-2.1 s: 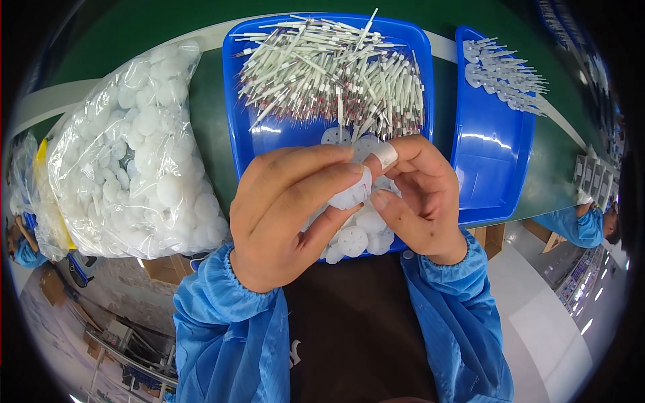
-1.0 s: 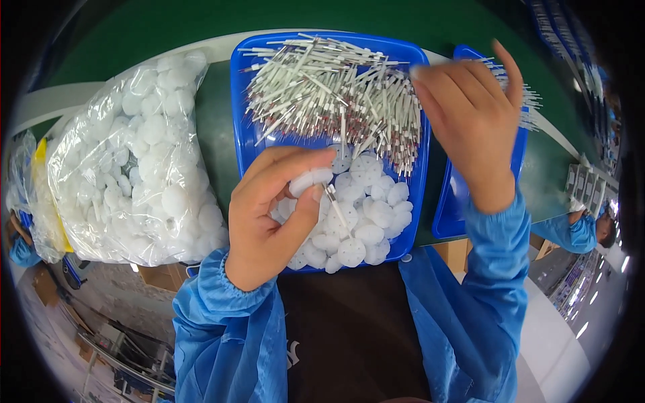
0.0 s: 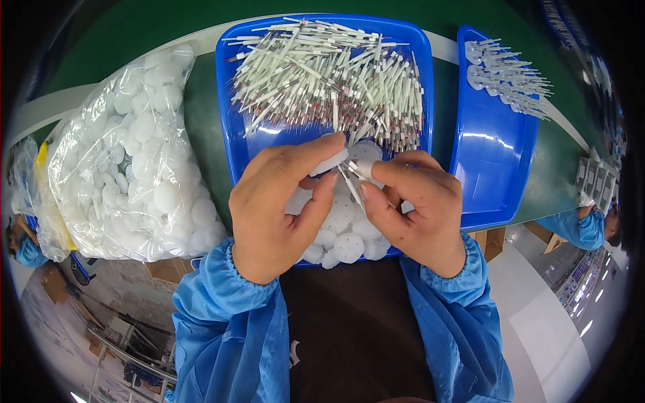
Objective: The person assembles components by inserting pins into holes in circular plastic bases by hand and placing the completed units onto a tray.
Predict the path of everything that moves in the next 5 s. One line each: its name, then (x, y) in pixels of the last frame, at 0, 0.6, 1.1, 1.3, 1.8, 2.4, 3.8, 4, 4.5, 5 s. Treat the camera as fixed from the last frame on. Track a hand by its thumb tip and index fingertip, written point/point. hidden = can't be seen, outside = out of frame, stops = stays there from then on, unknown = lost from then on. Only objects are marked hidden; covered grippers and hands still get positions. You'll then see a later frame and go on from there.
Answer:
white round plastic base: (329, 162) (323, 173) (346, 184) (353, 192) (359, 201) (362, 203) (324, 168) (322, 169) (319, 172) (336, 181)
white wire-tipped pin: (367, 178) (343, 167) hidden hidden hidden hidden hidden hidden hidden hidden
white wire-tipped pin: hidden hidden hidden hidden hidden hidden (381, 187) (378, 187) (341, 164) hidden
left hand: (323, 175)/(336, 142) (320, 192)/(320, 153) (338, 201)/(339, 161) (343, 208)/(351, 171) (339, 210)/(355, 180) (345, 211)/(358, 181) (318, 183)/(324, 149) (311, 183)/(326, 147) (313, 189)/(319, 153) (334, 202)/(334, 153)
right hand: (360, 193)/(365, 175) (344, 181)/(357, 170) (355, 199)/(359, 154) (363, 205)/(366, 162) (361, 220)/(368, 167) (366, 217)/(367, 171) (368, 195)/(376, 175) (362, 192)/(367, 175) (340, 174)/(357, 164) (360, 188)/(369, 153)

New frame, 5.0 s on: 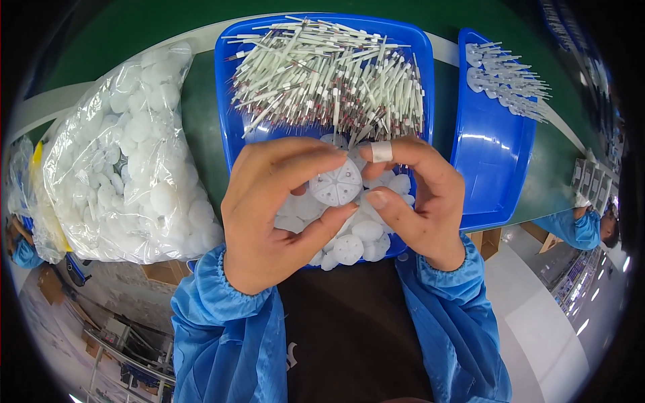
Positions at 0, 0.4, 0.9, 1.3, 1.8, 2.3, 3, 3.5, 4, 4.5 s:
white round plastic base: (337, 182) (354, 195) (343, 208) (316, 200) (298, 178) (323, 171) (328, 166) (323, 181) (348, 199) (363, 209)
white wire-tipped pin: hidden hidden hidden hidden (321, 47) (370, 189) (363, 180) (346, 177) hidden hidden
left hand: (335, 204)/(335, 154) (342, 208)/(362, 172) (349, 242)/(359, 203) (325, 213)/(336, 189) (285, 192)/(299, 156) (314, 185)/(329, 144) (311, 185)/(325, 148) (331, 197)/(321, 149) (341, 213)/(353, 167) (345, 216)/(360, 177)
right hand: (361, 190)/(370, 155) (356, 208)/(363, 159) (382, 172)/(383, 159) (300, 65)/(315, 53) (321, 57)/(295, 53) (358, 194)/(364, 171) (349, 183)/(362, 170) (345, 184)/(357, 164) (349, 208)/(358, 169) (364, 209)/(370, 178)

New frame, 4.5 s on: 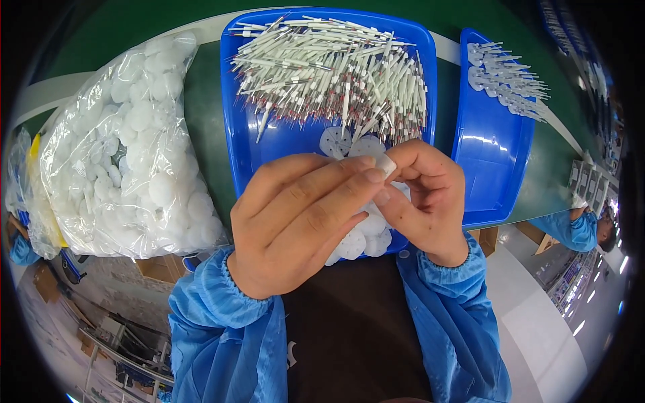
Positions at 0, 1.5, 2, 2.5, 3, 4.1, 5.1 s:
white round plastic base: (367, 201) (327, 161) (333, 161) (328, 164) (318, 173) (364, 201) (457, 147)
white wire-tipped pin: hidden (359, 180) (379, 185) (356, 170) (340, 171) hidden hidden
left hand: (348, 209)/(366, 168) (307, 183)/(324, 141) (318, 184)/(334, 145) (314, 187)/(326, 148) (311, 194)/(319, 156) (351, 213)/(367, 171) (378, 215)/(403, 179)
right hand: (368, 201)/(374, 171) (366, 193)/(384, 173) (366, 193)/(375, 174) (372, 191)/(376, 170) (358, 194)/(355, 174) (371, 211)/(381, 173) (473, 173)/(474, 162)

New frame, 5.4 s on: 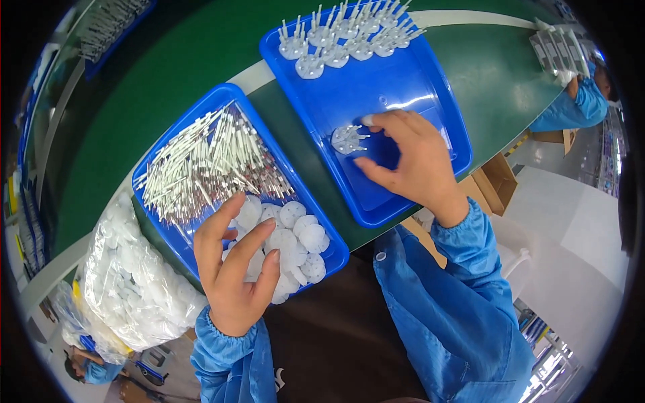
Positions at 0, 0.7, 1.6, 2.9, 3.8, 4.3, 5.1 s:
white round plastic base: (347, 140) (350, 129) (414, 88) (300, 97) stops
white round plastic base: hidden hidden hidden (213, 249) (209, 244) (213, 242) (228, 252)
white wire-tipped pin: hidden hidden hidden (256, 234) (250, 247) (243, 243) hidden
left hand: (270, 251)/(267, 224) (253, 260)/(251, 236) (238, 267)/(234, 245) (209, 254)/(209, 246) (216, 253)/(200, 227) (214, 251)/(200, 227) (224, 259)/(215, 257)
right hand: (371, 153)/(371, 126) (365, 139)/(375, 119) (407, 84)/(414, 80) (269, 241)/(240, 228) (253, 249)/(233, 238) (241, 248)/(229, 235) (244, 255)/(228, 231)

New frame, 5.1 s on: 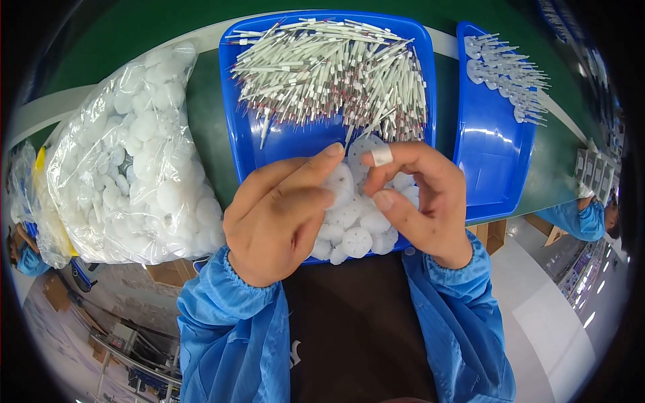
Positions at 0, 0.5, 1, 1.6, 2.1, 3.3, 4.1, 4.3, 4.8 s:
white round plastic base: (339, 186) (355, 209) (313, 191) (330, 175) (335, 166) (357, 190) (372, 194) (376, 198) (365, 198)
white wire-tipped pin: hidden hidden (345, 219) (352, 212) (361, 192) hidden hidden hidden hidden
left hand: (316, 192)/(322, 185) (328, 205)/(336, 211) (313, 195)/(306, 178) (328, 187)/(334, 151) (324, 176)/(341, 143) (348, 205)/(360, 173) (350, 205)/(374, 177) (351, 207)/(377, 179) (347, 206)/(368, 175)
right hand: (365, 200)/(369, 164) (369, 200)/(363, 180) (406, 141)/(395, 128) (375, 192)/(383, 178) (367, 196)/(371, 174) (367, 197)/(370, 159) (372, 216)/(380, 166) (372, 203)/(379, 170) (376, 209)/(382, 177)

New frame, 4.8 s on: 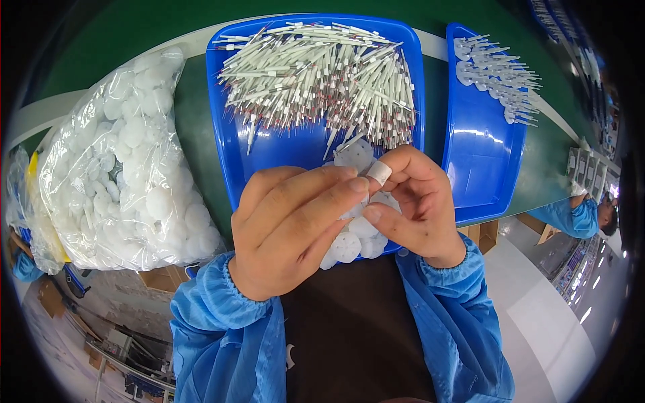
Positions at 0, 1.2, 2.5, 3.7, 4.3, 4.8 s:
white round plastic base: (354, 204) (317, 163) (321, 174) (352, 199) (302, 173) (334, 158)
white wire-tipped pin: hidden (375, 186) (346, 173) hidden hidden hidden
left hand: (336, 212)/(355, 181) (314, 178)/(316, 137) (321, 197)/(319, 148) (347, 217)/(359, 175) (297, 177)/(312, 133) (325, 176)/(335, 137)
right hand: (365, 214)/(370, 183) (366, 190)/(373, 172) (345, 186)/(356, 172) (360, 210)/(361, 172) (407, 89)/(412, 76) (375, 189)/(381, 171)

